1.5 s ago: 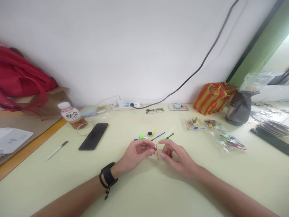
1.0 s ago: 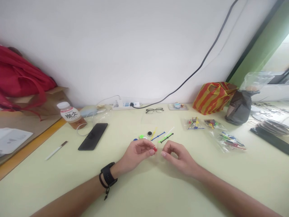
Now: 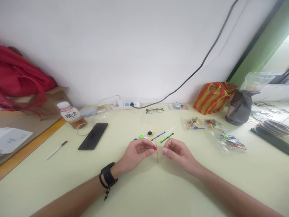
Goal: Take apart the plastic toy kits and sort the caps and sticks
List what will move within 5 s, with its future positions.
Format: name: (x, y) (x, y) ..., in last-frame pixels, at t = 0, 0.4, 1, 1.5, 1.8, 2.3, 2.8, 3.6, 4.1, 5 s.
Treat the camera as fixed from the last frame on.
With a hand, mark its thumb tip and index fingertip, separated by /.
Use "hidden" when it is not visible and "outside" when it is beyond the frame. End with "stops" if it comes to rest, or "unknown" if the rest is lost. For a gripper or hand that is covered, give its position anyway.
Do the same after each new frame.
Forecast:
red arrow stick with red cap: (156, 149) (159, 153) (182, 128) (191, 135) (193, 137) stops
white round cap: hidden (145, 139) (145, 139) (149, 142) (156, 152) stops
white arrow stick: (169, 131) (169, 131) (169, 131) (169, 131) (169, 131) (167, 134) (174, 134) (157, 152) (156, 154) (158, 151)
left hand: (155, 152)/(154, 148) (159, 160)/(160, 154) (144, 144)/(146, 137) (146, 148)/(150, 143) (151, 160)/(159, 154) (152, 162)/(160, 155) (152, 160)/(159, 153) (151, 152)/(154, 149) (152, 156)/(157, 153) (153, 155)/(158, 154)
right hand: (164, 149)/(167, 154) (159, 155)/(161, 160) (182, 131)/(182, 131) (188, 133)/(185, 130) (174, 141)/(167, 136) (171, 142)/(166, 136) (175, 136)/(171, 134) (161, 151)/(160, 151) (159, 152)/(159, 154) (157, 149)/(160, 150)

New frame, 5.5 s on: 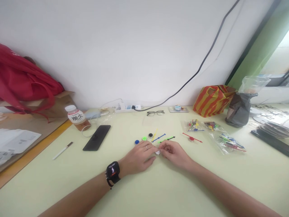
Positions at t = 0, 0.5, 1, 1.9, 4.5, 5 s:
white round cap: (158, 152) (158, 152) (157, 152) (157, 152) (185, 139) (185, 141)
white arrow stick: (158, 151) (158, 151) (156, 152) (157, 152) (183, 139) (184, 141)
green round cap: (144, 139) (144, 139) (144, 139) (145, 139) (155, 151) (155, 151)
left hand: (154, 156)/(160, 154) (153, 157)/(160, 156) (141, 138)/(146, 135) (143, 141)/(146, 138) unknown
right hand: (159, 151)/(160, 153) (162, 151)/(161, 152) (165, 149)/(164, 148) (164, 153)/(160, 149) (180, 139)/(181, 142) (180, 141)/(180, 144)

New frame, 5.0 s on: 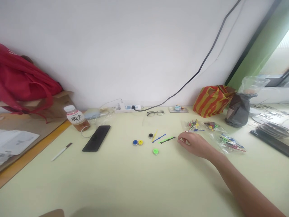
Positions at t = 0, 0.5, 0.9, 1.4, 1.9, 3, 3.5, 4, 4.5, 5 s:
white round cap: (186, 141) (189, 141) (192, 140) stops
white arrow stick: (184, 141) (189, 141) (193, 141) stops
green arrow stick: (166, 140) (166, 140) (166, 140) (166, 140) (165, 140) (159, 153) (157, 154) (157, 155) (159, 155) (158, 152)
small white earbud: hidden (108, 97) (119, 121) (118, 120) stops
right hand: (180, 141)/(181, 144) (176, 142)/(173, 139) (169, 148)/(163, 141) (167, 148)/(162, 141) (169, 145)/(164, 141) (166, 151)/(160, 152) (164, 155)/(158, 152) (164, 157)/(159, 156) (168, 150)/(162, 144) (166, 150)/(177, 165)

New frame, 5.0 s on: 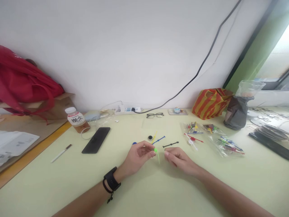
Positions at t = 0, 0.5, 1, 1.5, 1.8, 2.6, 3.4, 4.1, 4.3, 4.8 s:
green round cap: (155, 151) (159, 156) (170, 145) (186, 137) (184, 138) stops
green arrow stick: (158, 154) (161, 161) (170, 146) (185, 135) (185, 139) stops
black round cap: (150, 137) (150, 137) (150, 137) (150, 137) (150, 137) (150, 137) (147, 147) (157, 158) (158, 158) (159, 157)
black arrow stick: (171, 145) (171, 145) (171, 145) (171, 145) (171, 145) (169, 149) (168, 146) (165, 139) stops
yellow round cap: (140, 144) (140, 144) (143, 146) (145, 147) (156, 160) (148, 149) (144, 137) stops
left hand: (155, 153)/(154, 150) (159, 160)/(159, 157) (149, 149)/(151, 144) (146, 149)/(148, 146) (156, 162)/(161, 163) (148, 151)/(151, 152) (149, 151)/(149, 151) (155, 161)/(158, 159) (157, 161)/(159, 160) (156, 162)/(161, 165)
right hand: (165, 152)/(176, 167) (161, 157)/(164, 162) (172, 145)/(177, 151) (184, 137)/(187, 142) (181, 138)/(182, 139) (175, 149)/(175, 152) (174, 148)/(170, 150) (173, 145)/(166, 145) (172, 145)/(166, 145) (171, 145)/(166, 144)

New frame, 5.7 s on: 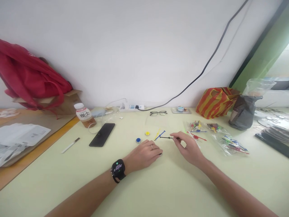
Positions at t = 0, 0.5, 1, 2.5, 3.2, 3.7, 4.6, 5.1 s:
black round cap: (161, 153) (158, 153) (159, 148) (159, 147) (164, 152) (180, 140) (185, 138) (185, 138)
black arrow stick: (169, 137) (161, 153) (158, 150) (161, 148) (165, 153) (179, 140) (186, 137) (186, 137)
left hand: (159, 155)/(163, 154) (160, 157)/(160, 153) (161, 153)/(165, 149) (159, 150)/(158, 145) (164, 159)/(164, 152) (148, 142)/(146, 134) (156, 150)/(158, 141) (154, 148)/(156, 147)
right hand: (175, 139)/(170, 138) (168, 149)/(168, 151) (166, 151)/(163, 153) (167, 149)/(180, 160) (166, 153)/(168, 157) (181, 143)/(179, 142) (165, 151)/(160, 141) (166, 152)/(161, 141)

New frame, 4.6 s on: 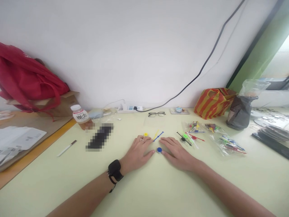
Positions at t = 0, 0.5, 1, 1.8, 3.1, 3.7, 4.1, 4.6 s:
blue arrow stick: (158, 136) (157, 140) (157, 143) (160, 146) (162, 150) (160, 151) stops
left hand: (154, 151)/(156, 143) (153, 150)/(155, 148) (151, 148)/(151, 150) (152, 148)/(159, 148) (156, 156)/(161, 152) (147, 141)/(152, 134) (149, 144)/(151, 142) (147, 144)/(150, 140)
right hand: (164, 152)/(158, 143) (165, 153)/(159, 142) (165, 154)/(160, 141) (168, 149)/(165, 151) (167, 152)/(164, 152) (167, 147)/(179, 158) (166, 148)/(171, 156) (165, 157)/(158, 146)

